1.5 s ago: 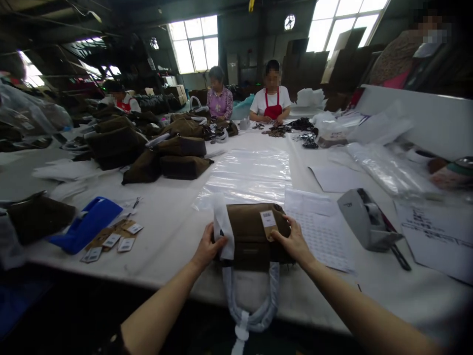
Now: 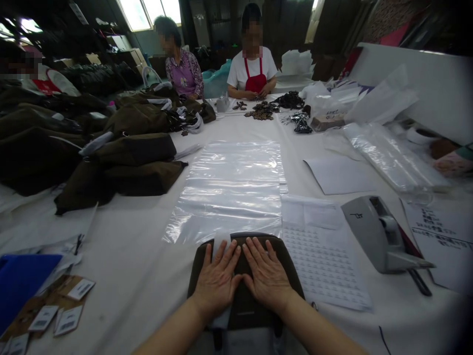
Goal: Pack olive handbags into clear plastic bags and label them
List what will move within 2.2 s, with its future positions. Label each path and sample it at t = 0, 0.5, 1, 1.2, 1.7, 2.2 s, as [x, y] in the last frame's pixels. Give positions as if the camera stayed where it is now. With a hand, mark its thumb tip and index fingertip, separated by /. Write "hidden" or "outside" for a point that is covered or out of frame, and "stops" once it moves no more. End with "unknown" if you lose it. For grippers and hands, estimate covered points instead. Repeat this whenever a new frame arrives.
olive handbag: [245, 279] [244, 292] [241, 251] stops
clear plastic bag: [231, 192] [231, 192] [234, 202] [233, 200] [230, 203] [225, 197]
left hand: [240, 276]/[243, 251] [221, 274]/[226, 252] [224, 214]/[220, 215] [223, 208]/[218, 215] [220, 187]/[220, 192] [200, 201]/[207, 199]
right hand: [248, 274]/[243, 247] [264, 274]/[261, 246] [257, 210]/[256, 214] [256, 213]/[255, 212] [256, 196]/[256, 199] [269, 193]/[258, 187]

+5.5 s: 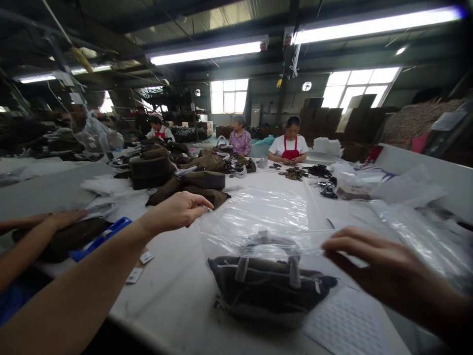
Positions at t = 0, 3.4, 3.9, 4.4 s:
olive handbag: [270, 284] [263, 293] [250, 293] [250, 293]
clear plastic bag: [268, 266] [261, 325] [245, 309] [245, 309]
sheet of label stickers: [351, 320] [351, 320] [351, 320] [335, 307]
left hand: [209, 209]/[212, 209] [216, 301]/[211, 319] unknown
right hand: [310, 258]/[301, 255] [321, 346]/outside [375, 340]/[363, 334] [381, 308]/[378, 308]

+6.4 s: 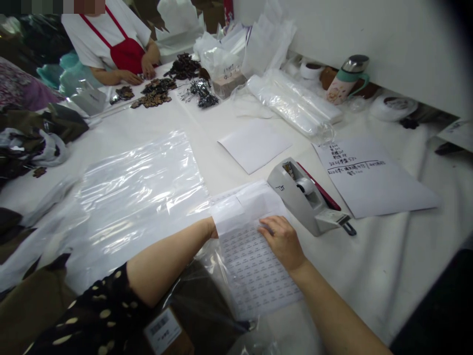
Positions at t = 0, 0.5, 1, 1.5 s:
olive handbag: [188, 316] [188, 316] [188, 316] [204, 298]
clear plastic bag: [200, 316] [200, 316] [200, 316] [217, 304]
small white label sticker: hidden [260, 227] [253, 246] outside
right hand: [260, 228]/[258, 222] [260, 229]/[261, 231] [256, 245]/[257, 246] outside

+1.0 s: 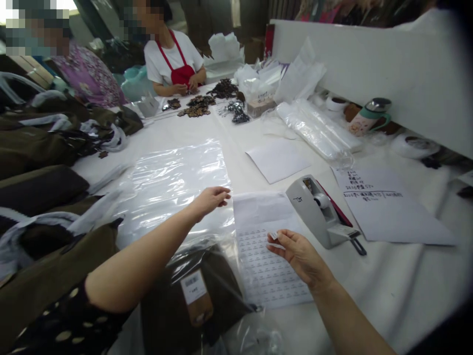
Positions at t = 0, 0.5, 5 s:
olive handbag: [191, 301] [208, 291] outside
clear plastic bag: [196, 311] [220, 300] [224, 233]
small white label sticker: [273, 236] [99, 342] hidden
left hand: [227, 190]/[228, 190] outside unknown
right hand: [277, 234]/[276, 237] [85, 354]/[122, 340] [295, 321]/[292, 302]

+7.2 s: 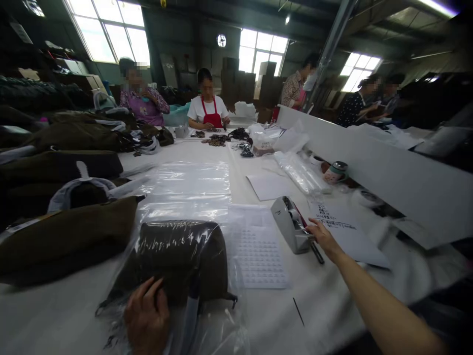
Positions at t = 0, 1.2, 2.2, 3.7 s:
olive handbag: [174, 264] [178, 274] [169, 302] [161, 310]
clear plastic bag: [176, 281] [172, 305] [159, 339] [149, 346]
left hand: [161, 293]/[159, 281] [154, 303]/[139, 295] outside outside

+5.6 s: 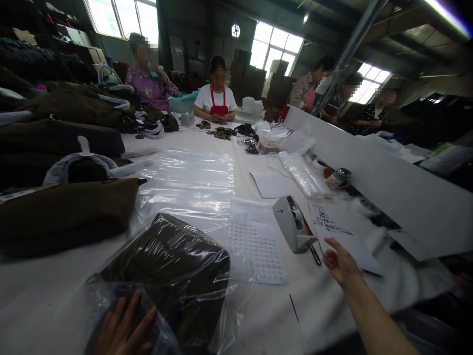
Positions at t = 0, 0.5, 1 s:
olive handbag: hidden [175, 289] [164, 309]
clear plastic bag: hidden [176, 304] [160, 327]
piece of clear tape: [323, 247] [218, 266] hidden
right hand: [320, 236]/[320, 240] [217, 271]/[231, 275] [168, 264]/[175, 239]

